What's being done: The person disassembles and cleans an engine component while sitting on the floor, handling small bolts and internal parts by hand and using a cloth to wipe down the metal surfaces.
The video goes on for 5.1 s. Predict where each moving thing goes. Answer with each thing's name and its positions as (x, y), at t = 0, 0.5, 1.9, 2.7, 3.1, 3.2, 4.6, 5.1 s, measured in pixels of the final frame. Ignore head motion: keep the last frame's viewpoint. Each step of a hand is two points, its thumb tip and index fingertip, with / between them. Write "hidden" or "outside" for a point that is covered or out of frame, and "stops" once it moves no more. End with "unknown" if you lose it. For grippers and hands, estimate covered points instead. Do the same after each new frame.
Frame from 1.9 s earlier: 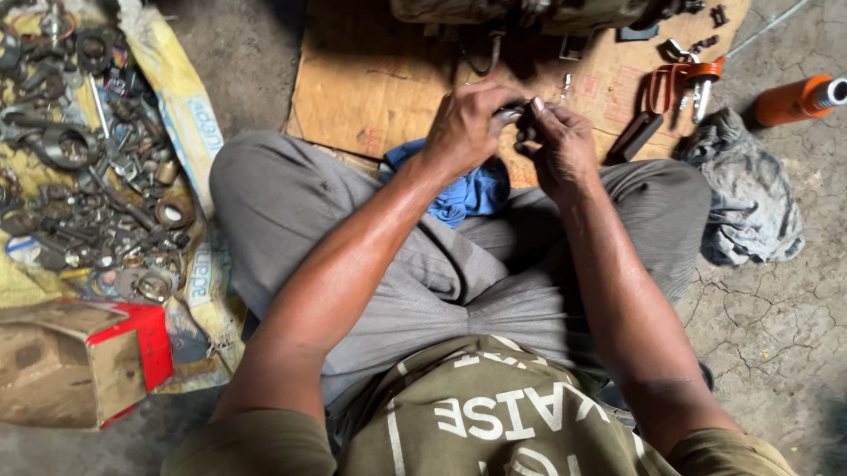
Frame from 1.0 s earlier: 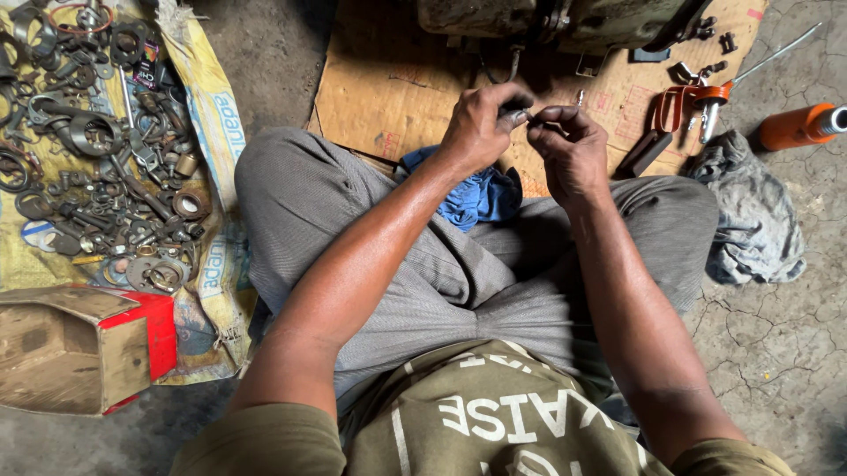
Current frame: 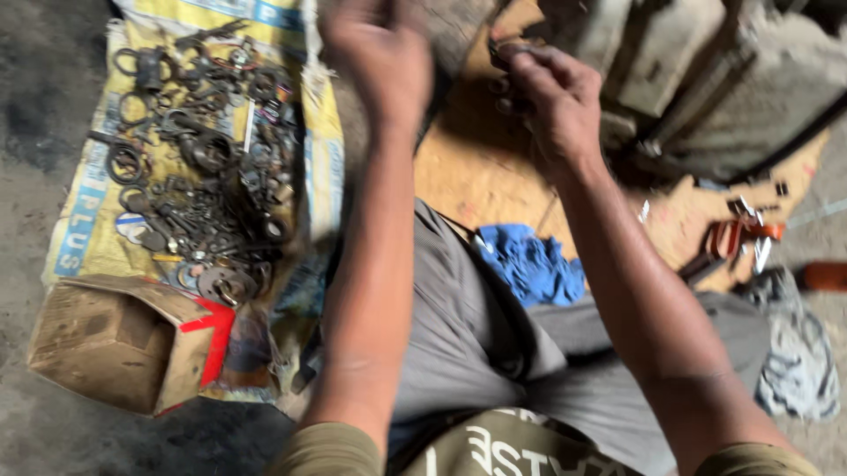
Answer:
small dark bolt: (442, 112) outside (636, 74) (616, 168) (625, 194) (628, 198) (462, 38) (572, 119)
left hand: outside outside (640, 83)/(643, 55) (611, 175)/(619, 154) (622, 200)/(637, 181) (624, 205)/(641, 186) (466, 52)/(451, 35) (572, 124)/(566, 103)
right hand: (529, 61)/(515, 58) (417, 44)/outside (607, 152)/(722, 59) (598, 237)/(656, 171) (634, 237)/(640, 200) (642, 238)/(642, 197) (489, 51)/outside (564, 199)/(591, 127)

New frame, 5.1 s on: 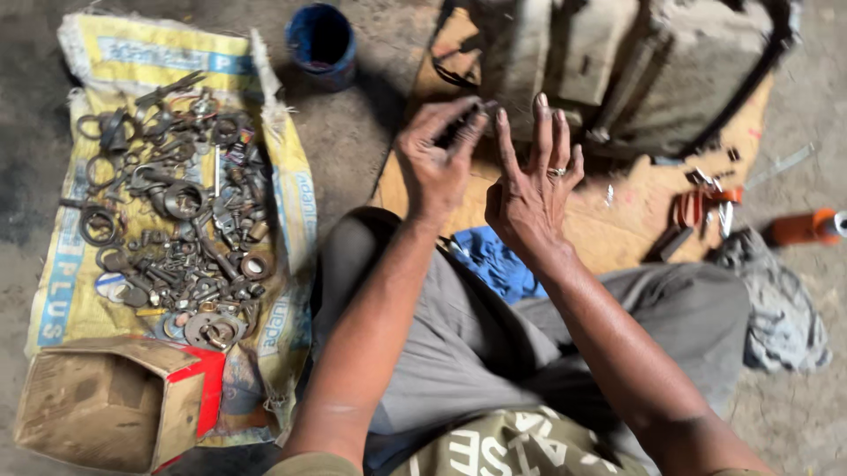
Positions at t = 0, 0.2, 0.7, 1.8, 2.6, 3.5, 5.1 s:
small dark bolt: (482, 108) (504, 136) (543, 181) (536, 194) (543, 190) (581, 207) (549, 213)
left hand: (483, 113)/(473, 96) (498, 141)/(494, 122) (539, 193)/(544, 175) (532, 198)/(530, 194) (523, 200)/(527, 187) (558, 203)/(534, 156) (542, 226)/(542, 210)
right hand: (506, 183)/(506, 112) (526, 202)/(540, 131) (565, 247)/(553, 190) (540, 210)/(535, 192) (543, 200)/(541, 198) (590, 213)/(582, 209) (562, 216)/(560, 215)

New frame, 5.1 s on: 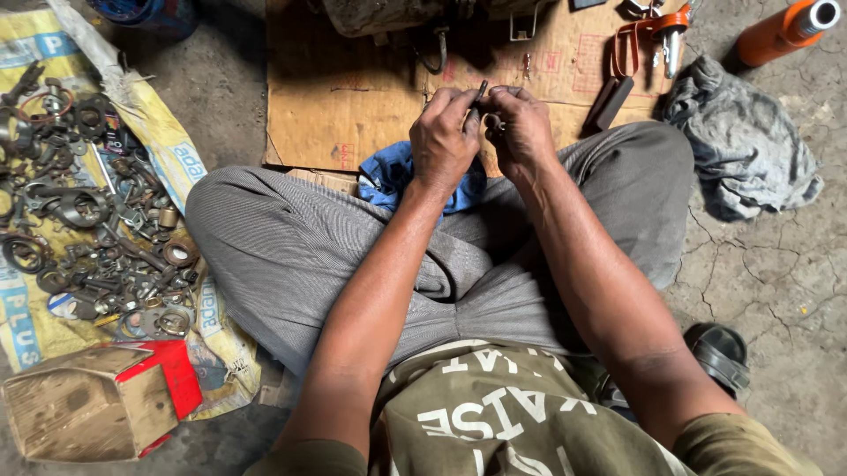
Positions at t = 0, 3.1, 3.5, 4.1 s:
small dark bolt: (479, 94) outside outside outside
left hand: (475, 113)/(469, 93) outside outside outside
right hand: (496, 93)/(495, 93) outside outside outside

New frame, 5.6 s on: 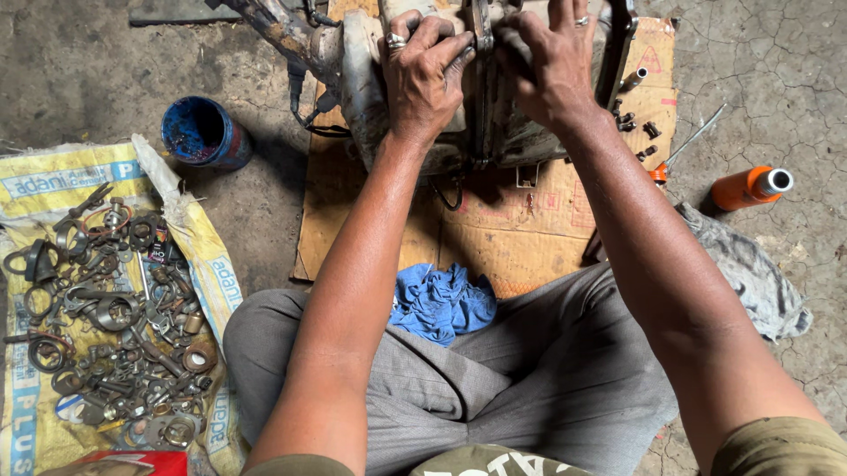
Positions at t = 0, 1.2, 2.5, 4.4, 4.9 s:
blue cloth: (441, 301) (441, 301) (380, 251) (408, 284) (408, 284)
left hand: (471, 54)/(469, 38) (446, 113)/(458, 87) (382, 247)/(378, 241) unknown

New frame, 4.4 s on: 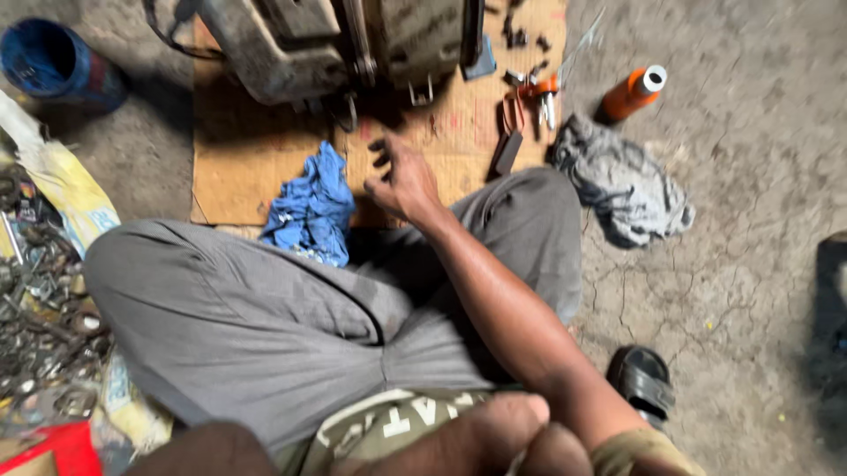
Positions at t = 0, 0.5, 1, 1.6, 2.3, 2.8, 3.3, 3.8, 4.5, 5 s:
blue cloth: (312, 209) (312, 209) (312, 209) (312, 209) (320, 252) (289, 170) (308, 230) (325, 235) (332, 229) (333, 225)
right hand: (372, 179)/(377, 147) (371, 192)/(375, 158) (365, 192)/(367, 161) (366, 187)/(367, 155) (326, 211)/(326, 190) (331, 162)/(331, 138) (455, 116)/(450, 110) outside (467, 25)/(469, 30) (483, 35)/(497, 27)

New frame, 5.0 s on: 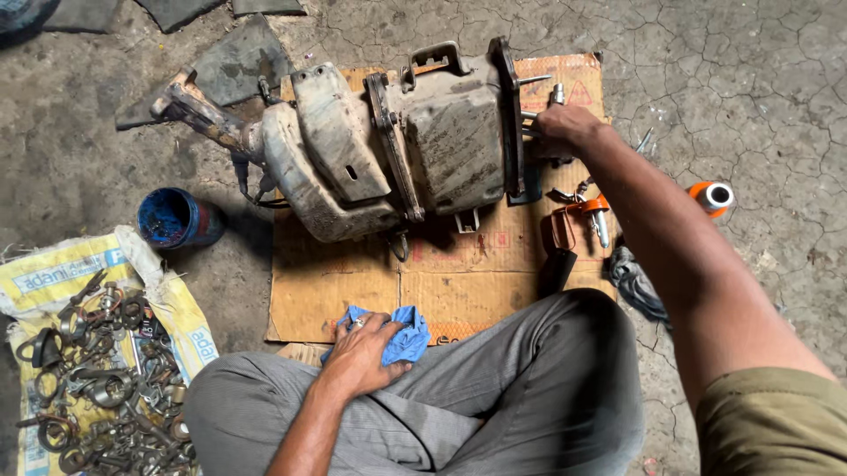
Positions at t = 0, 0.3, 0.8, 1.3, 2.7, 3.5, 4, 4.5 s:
short steel spanner: hidden hidden (584, 181) (390, 258) (381, 236) (389, 239) (387, 224) (381, 202)
long offset ring spanner: (532, 123) (538, 121) (569, 138) (468, 292) (446, 240) (443, 225) (439, 226) (436, 228)
left hand: (404, 370)/(399, 322) (394, 352)/(398, 324) (407, 340)/(410, 309) (394, 281)/(399, 282) (375, 252)/(371, 240) (395, 252)/(385, 233) (382, 227)/(377, 211) (375, 185)/(375, 177)
right hand: (531, 153)/(544, 144) (536, 159)/(555, 148) (595, 194)/(589, 198) (457, 266)/(464, 262) (462, 272)/(471, 277) (466, 290)/(461, 236) (447, 292)/(452, 234) (441, 293)/(448, 236)

